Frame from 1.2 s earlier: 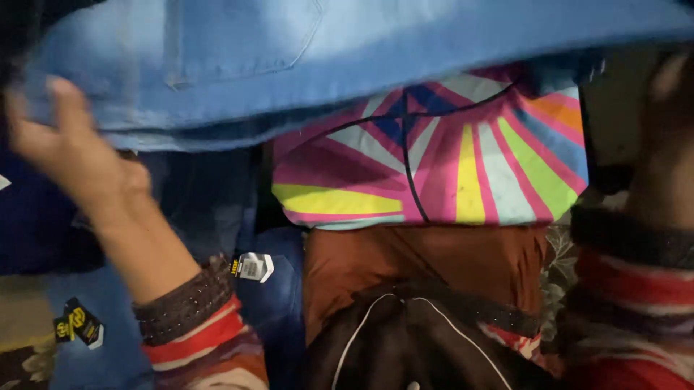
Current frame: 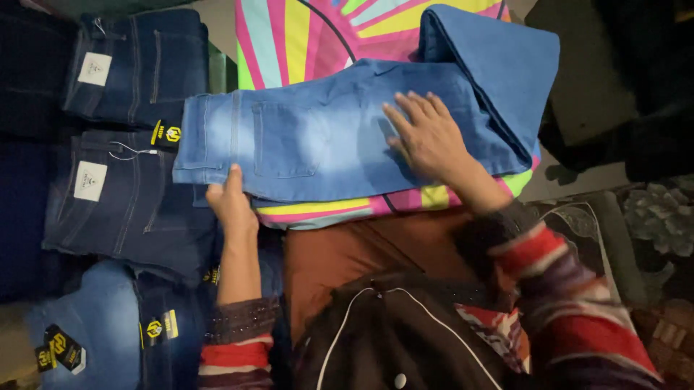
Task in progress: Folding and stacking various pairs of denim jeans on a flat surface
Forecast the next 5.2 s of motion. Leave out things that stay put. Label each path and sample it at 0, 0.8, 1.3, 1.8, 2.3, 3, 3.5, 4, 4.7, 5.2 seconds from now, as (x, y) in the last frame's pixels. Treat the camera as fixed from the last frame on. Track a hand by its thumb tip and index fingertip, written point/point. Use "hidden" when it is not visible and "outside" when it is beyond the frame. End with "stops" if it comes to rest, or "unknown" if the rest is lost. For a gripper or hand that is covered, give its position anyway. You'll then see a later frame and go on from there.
light blue faded jeans: (363, 132) (364, 133) (360, 154) (385, 110) (396, 116) (375, 96) (375, 96) (375, 96) (383, 93) (375, 103)
left hand: (238, 167)/(226, 161) (209, 149)/(210, 159) (155, 131)/(167, 132) (220, 42)/(207, 24) (288, 61)/(254, 26) (281, 179)/(262, 149) (315, 166)/(294, 138) (298, 139)/(276, 110) (271, 119)/(242, 96) (233, 104)/(220, 89)
right hand: (392, 136)/(392, 102) (433, 190)/(434, 154) (566, 124)/(563, 101) outside (394, 7)/outside (405, 149)/(406, 112) (344, 180)/(338, 145) (382, 138)/(396, 101) (312, 87)/(314, 90) (293, 100)/(291, 104)

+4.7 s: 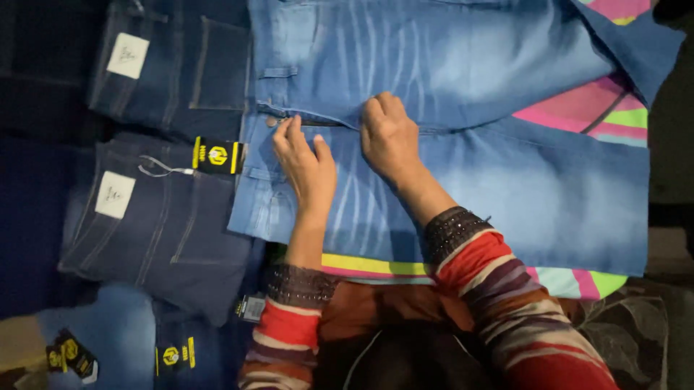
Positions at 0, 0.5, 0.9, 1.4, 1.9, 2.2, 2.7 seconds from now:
light blue faded jeans: (439, 130) (431, 138) (428, 135) (421, 131) stops
left hand: (321, 140)/(298, 116) (287, 122)/(278, 108) (287, 124)/(263, 107) (274, 122)/(259, 116) (265, 124)/(254, 118) (270, 123)/(254, 107) (275, 113)/(276, 105)
right hand: (366, 116)/(368, 118) (349, 126)/(346, 129) (308, 129)/(310, 127) (278, 128)/(288, 120) (270, 132)/(284, 123) (295, 126)/(299, 119) (284, 115)/(298, 110)

